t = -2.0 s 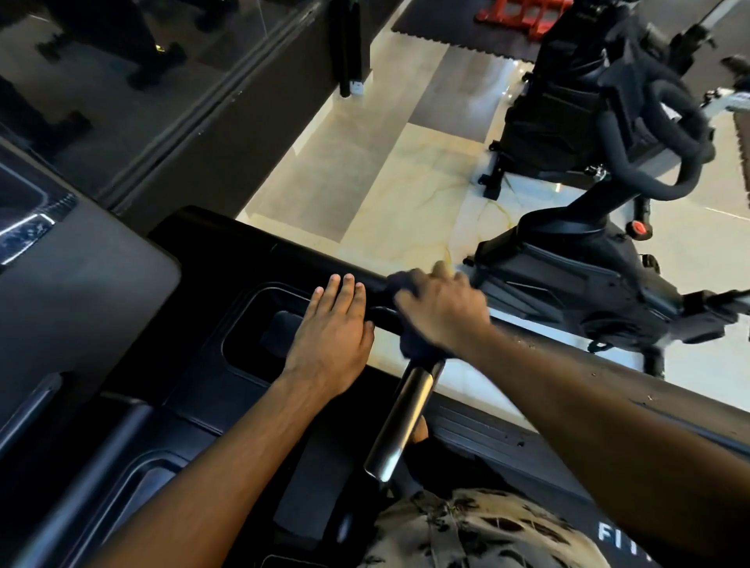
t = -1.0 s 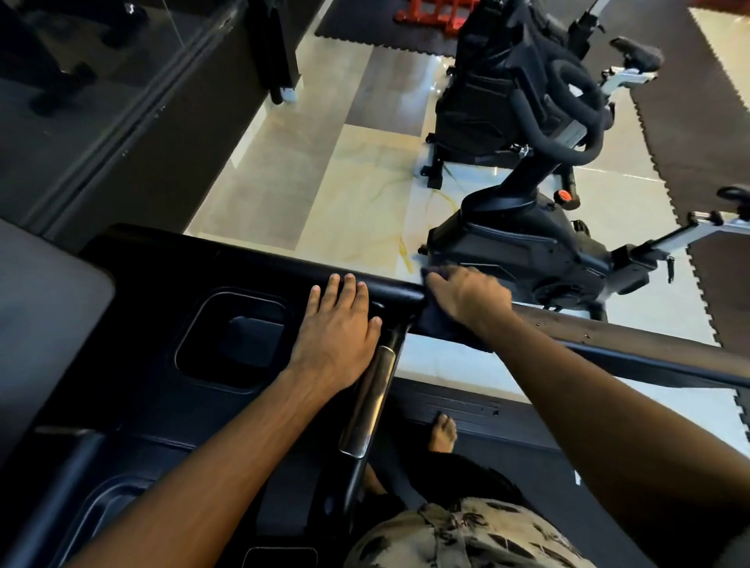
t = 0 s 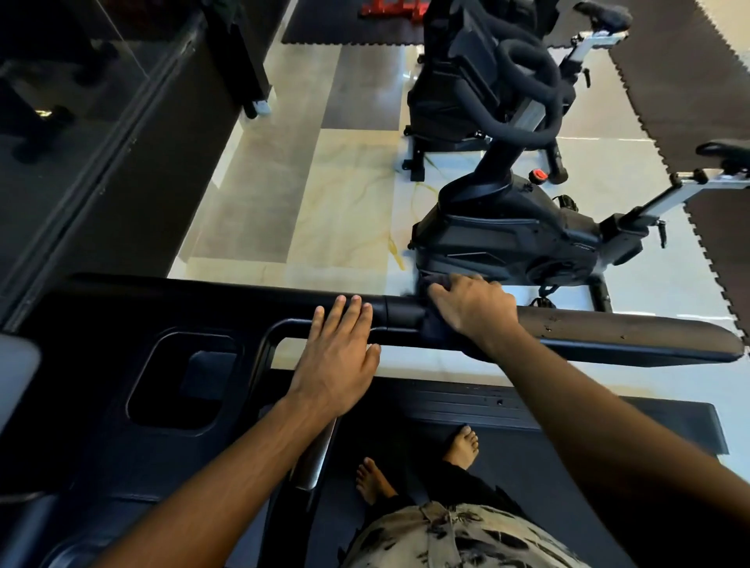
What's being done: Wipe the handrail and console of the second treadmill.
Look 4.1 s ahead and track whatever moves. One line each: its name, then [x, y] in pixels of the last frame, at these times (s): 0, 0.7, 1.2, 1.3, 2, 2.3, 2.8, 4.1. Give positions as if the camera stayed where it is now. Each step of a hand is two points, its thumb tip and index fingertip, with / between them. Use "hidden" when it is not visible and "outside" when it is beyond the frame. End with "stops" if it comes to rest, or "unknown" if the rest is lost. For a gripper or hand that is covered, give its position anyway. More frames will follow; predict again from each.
dark navy towel: [442, 317] [486, 317] [512, 326] [527, 319] [548, 324] [565, 325] [659, 326] [658, 372]
left hand: [377, 337]/[366, 296] [419, 328]/[410, 289] [456, 326]/[444, 290] [461, 329]/[450, 292] [518, 331]/[506, 295] [546, 334]/[534, 298] [594, 339]/[581, 301] [695, 337]/[685, 336]
right hand: [434, 284]/[447, 286] [470, 293]/[484, 292] [506, 291]/[514, 287] [511, 293]/[524, 291] [546, 315]/[549, 306] [574, 313]/[575, 307] [659, 297]/[662, 301] [698, 371]/[685, 371]

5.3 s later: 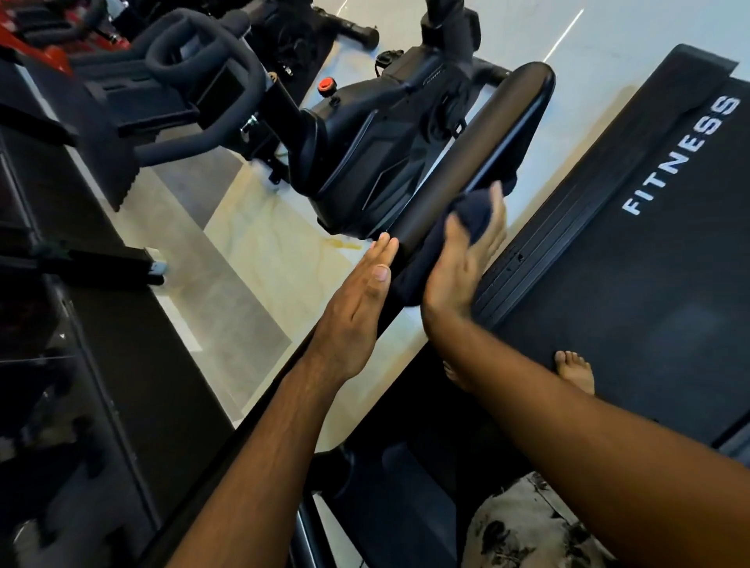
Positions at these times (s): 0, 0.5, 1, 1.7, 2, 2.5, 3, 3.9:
dark navy towel: [442, 244] [414, 287] [412, 294] [351, 364] [335, 392] [332, 408] [340, 430] [374, 368]
left hand: [382, 268]/[395, 243] [368, 290]/[382, 266] [344, 309]/[362, 289] [286, 367]/[317, 341] [270, 397]/[303, 368] [257, 417]/[288, 382] [293, 380]/[308, 346] [340, 345]/[336, 306]
right hand: [465, 210]/[493, 192] [431, 261]/[460, 239] [427, 279]/[448, 269] [374, 341]/[403, 325] [356, 360]/[379, 346] [338, 376]/[341, 371] [351, 380]/[322, 379] [383, 334]/[368, 331]

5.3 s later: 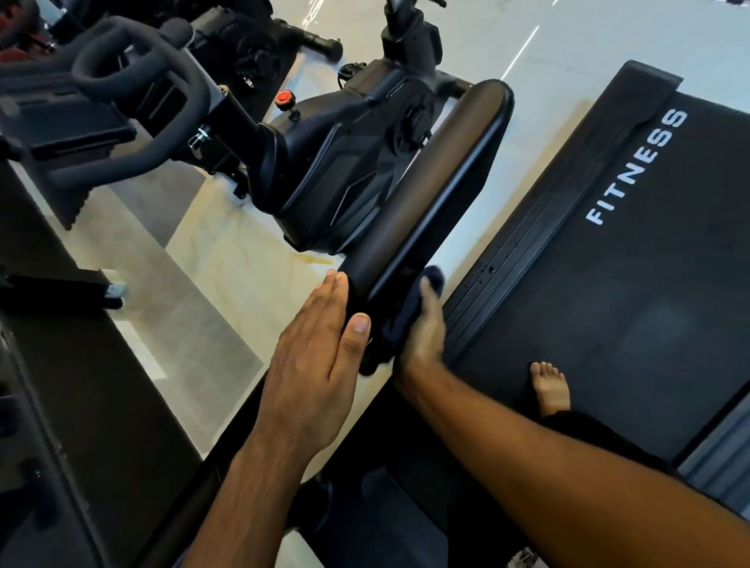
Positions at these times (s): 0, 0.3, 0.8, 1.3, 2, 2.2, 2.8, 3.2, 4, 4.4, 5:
dark navy towel: [402, 316] [416, 294] [459, 231] [502, 181] [192, 431] [134, 553] outside outside outside outside outside
left hand: [358, 320]/[343, 271] [382, 287]/[362, 242] [416, 255]/[391, 211] [445, 209]/[434, 174] [116, 486]/[123, 447] outside outside outside outside outside outside
right hand: [418, 272]/[404, 276] [429, 252]/[416, 254] [481, 188]/[459, 201] [524, 128]/[530, 118] [148, 439]/[139, 415] outside/[74, 559] outside outside outside outside outside

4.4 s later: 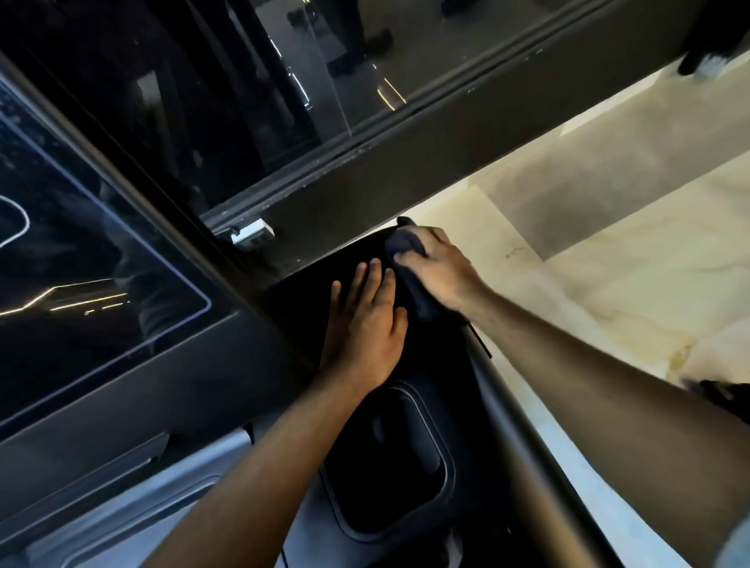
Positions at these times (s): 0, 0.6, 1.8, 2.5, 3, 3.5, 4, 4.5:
dark navy towel: [411, 269] [432, 298] [472, 360] [489, 405] [515, 435] [522, 483] [551, 538] [591, 565]
left hand: [397, 307]/[385, 265] [407, 325]/[395, 280] [441, 386]/[429, 334] [458, 438]/[453, 376] [474, 472]/[470, 407] [502, 503]/[496, 433] [537, 554]/[525, 475] outside/[551, 516]
right hand: [400, 255]/[404, 234] [425, 277]/[431, 257] [466, 335]/[472, 318] [484, 381]/[496, 361] [513, 400]/[516, 386] [534, 453]/[536, 422] [553, 515]/[554, 469] [585, 540]/[580, 502]

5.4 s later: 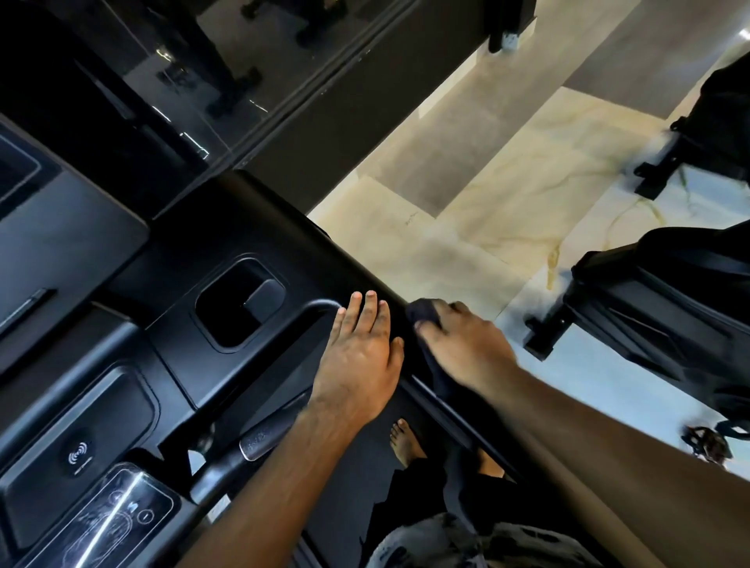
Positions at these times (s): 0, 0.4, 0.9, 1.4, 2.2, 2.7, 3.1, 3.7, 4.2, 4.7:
dark navy towel: [430, 342] [446, 344] [468, 380] [501, 400] [561, 435] [582, 469] [640, 506] [684, 543] outside outside
left hand: [397, 332]/[381, 293] [417, 341]/[400, 301] [435, 359]/[419, 316] [460, 383]/[441, 336] [526, 429]/[498, 375] [564, 454]/[532, 396] [607, 491]/[567, 425] [669, 545]/[617, 468] outside/[652, 499] outside/[700, 539]
right hand: [419, 321]/[425, 309] [436, 332]/[439, 324] [465, 353]/[467, 339] [494, 380]/[499, 371] [550, 410]/[543, 405] [593, 450]/[579, 435] [636, 481]/[621, 477] [685, 515]/[668, 513] [732, 561]/[705, 538] outside

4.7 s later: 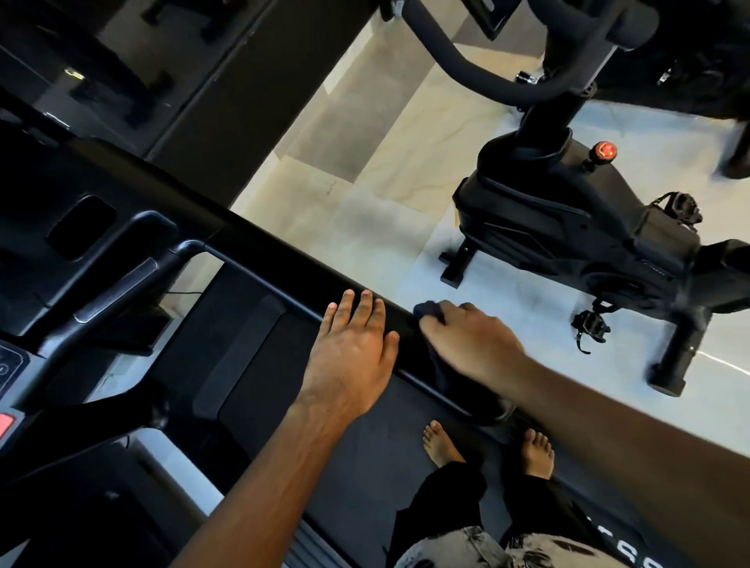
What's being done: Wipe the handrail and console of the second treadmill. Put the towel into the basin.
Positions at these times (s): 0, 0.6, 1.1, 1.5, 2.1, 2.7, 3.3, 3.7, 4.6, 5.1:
dark navy towel: [438, 347] [474, 361] [521, 389] [576, 405] outside hidden hidden hidden hidden hidden
left hand: [392, 328]/[377, 292] [433, 342]/[412, 306] [470, 363]/[445, 324] [515, 373]/[495, 338] outside unknown
right hand: [423, 324]/[426, 321] [459, 341]/[460, 335] [491, 345]/[490, 357] [559, 369]/[575, 359] outside unknown

